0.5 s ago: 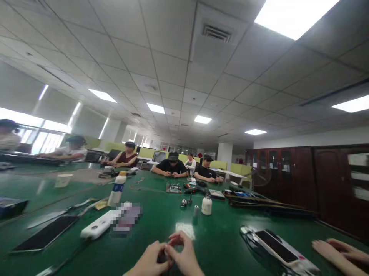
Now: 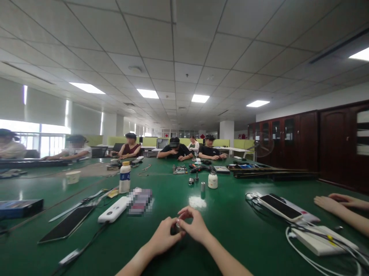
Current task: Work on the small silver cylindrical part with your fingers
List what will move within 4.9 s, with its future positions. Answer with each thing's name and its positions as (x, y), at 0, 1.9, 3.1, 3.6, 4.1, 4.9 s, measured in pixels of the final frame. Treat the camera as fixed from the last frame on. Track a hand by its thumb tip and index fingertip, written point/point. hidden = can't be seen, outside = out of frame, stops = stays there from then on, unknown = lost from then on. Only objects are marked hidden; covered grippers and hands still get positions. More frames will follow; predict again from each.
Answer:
left hand: (183, 234)/(182, 227) (171, 212)/(169, 212) (183, 221)/(185, 221) (178, 223)/(183, 206) (185, 235)/(186, 221) (184, 234)/(186, 222)

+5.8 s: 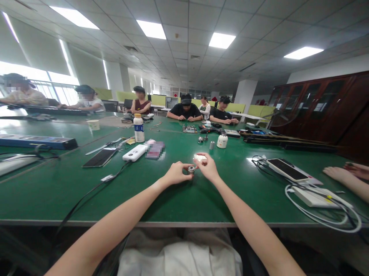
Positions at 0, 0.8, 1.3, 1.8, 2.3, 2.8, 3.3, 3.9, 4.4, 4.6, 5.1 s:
left hand: (193, 176)/(195, 169) (193, 176)/(195, 167) (193, 176)/(195, 168) (193, 176)/(194, 171) (194, 176)/(195, 168) (193, 167)/(192, 167) (194, 168)/(194, 167) (186, 164)/(186, 164) (186, 164)/(185, 164) (192, 164)/(191, 165) (193, 166)/(193, 166)
right hand: (193, 161)/(195, 157) (198, 161)/(200, 158) (198, 162)/(198, 162) (190, 167)/(191, 163) (193, 162)/(194, 160) (196, 170)/(192, 164) (187, 178)/(189, 171) stops

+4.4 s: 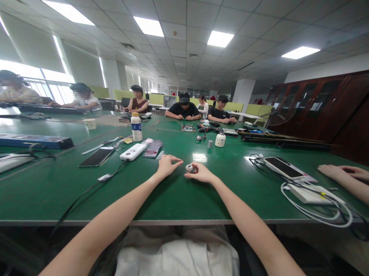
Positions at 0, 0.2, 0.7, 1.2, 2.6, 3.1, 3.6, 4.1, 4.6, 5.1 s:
left hand: (183, 163)/(182, 163) (189, 163)/(189, 163) (191, 165)/(191, 165) (193, 172)/(191, 162) (193, 175)/(191, 166) (193, 175)/(191, 167) (193, 175)/(191, 168) (194, 170)/(192, 166) (186, 158)/(186, 159) (178, 163)/(176, 160)
right hand: (185, 177)/(188, 170) (185, 177)/(188, 170) (185, 177)/(187, 170) (194, 167)/(190, 158) (197, 161)/(197, 161) (195, 162)/(195, 162) (188, 165)/(188, 163) (198, 158)/(193, 158) (196, 155)/(195, 158) (195, 156)/(195, 157)

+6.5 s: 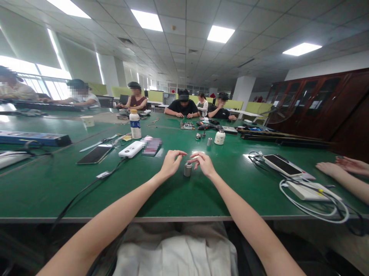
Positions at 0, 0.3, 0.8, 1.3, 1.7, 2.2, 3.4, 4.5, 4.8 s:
left hand: (181, 155)/(187, 156) (178, 156)/(184, 160) (178, 157)/(182, 163) (179, 158)/(184, 163) (180, 158)/(185, 163) (180, 158)/(185, 163) (191, 163)/(190, 164) (184, 159)/(183, 159) (190, 162)/(189, 162)
right hand: (197, 157)/(193, 159) (193, 157)/(194, 155) (192, 158)/(196, 153) (195, 159)/(195, 160) (190, 159)/(192, 155) (187, 162)/(189, 157) (195, 152)/(197, 153) stops

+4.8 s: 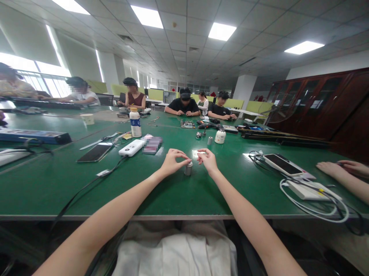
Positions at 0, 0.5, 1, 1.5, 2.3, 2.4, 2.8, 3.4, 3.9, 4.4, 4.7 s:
left hand: (191, 161)/(189, 160) (187, 162)/(192, 160) (183, 159)/(189, 156) (183, 159)/(188, 157) (181, 158)/(188, 156) (181, 158)/(187, 156) (181, 158)/(188, 157) (182, 158)/(187, 158) (183, 158)/(188, 158) (191, 162)/(189, 162) (185, 156)/(184, 157)
right hand: (197, 149)/(196, 152) (196, 151)/(197, 153) (192, 156)/(193, 155) (188, 161)/(190, 155) (196, 157)/(196, 155) (195, 157)/(196, 155) (193, 158)/(195, 151) (188, 162)/(189, 154) (190, 158)/(191, 152) (191, 156)/(192, 153) (193, 155)/(193, 152)

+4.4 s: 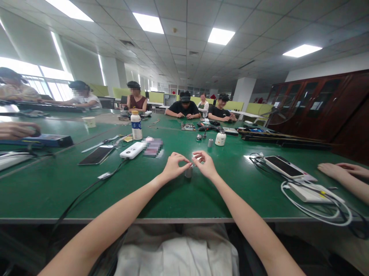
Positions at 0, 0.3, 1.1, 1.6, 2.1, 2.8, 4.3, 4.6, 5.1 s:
left hand: (191, 164)/(190, 165) (185, 158)/(184, 159) (179, 161)/(176, 161) (185, 159)/(183, 160) (191, 163)/(190, 164) (187, 163)/(191, 160) (186, 159)/(190, 161) (186, 159)/(190, 161) (193, 174)/(191, 164)

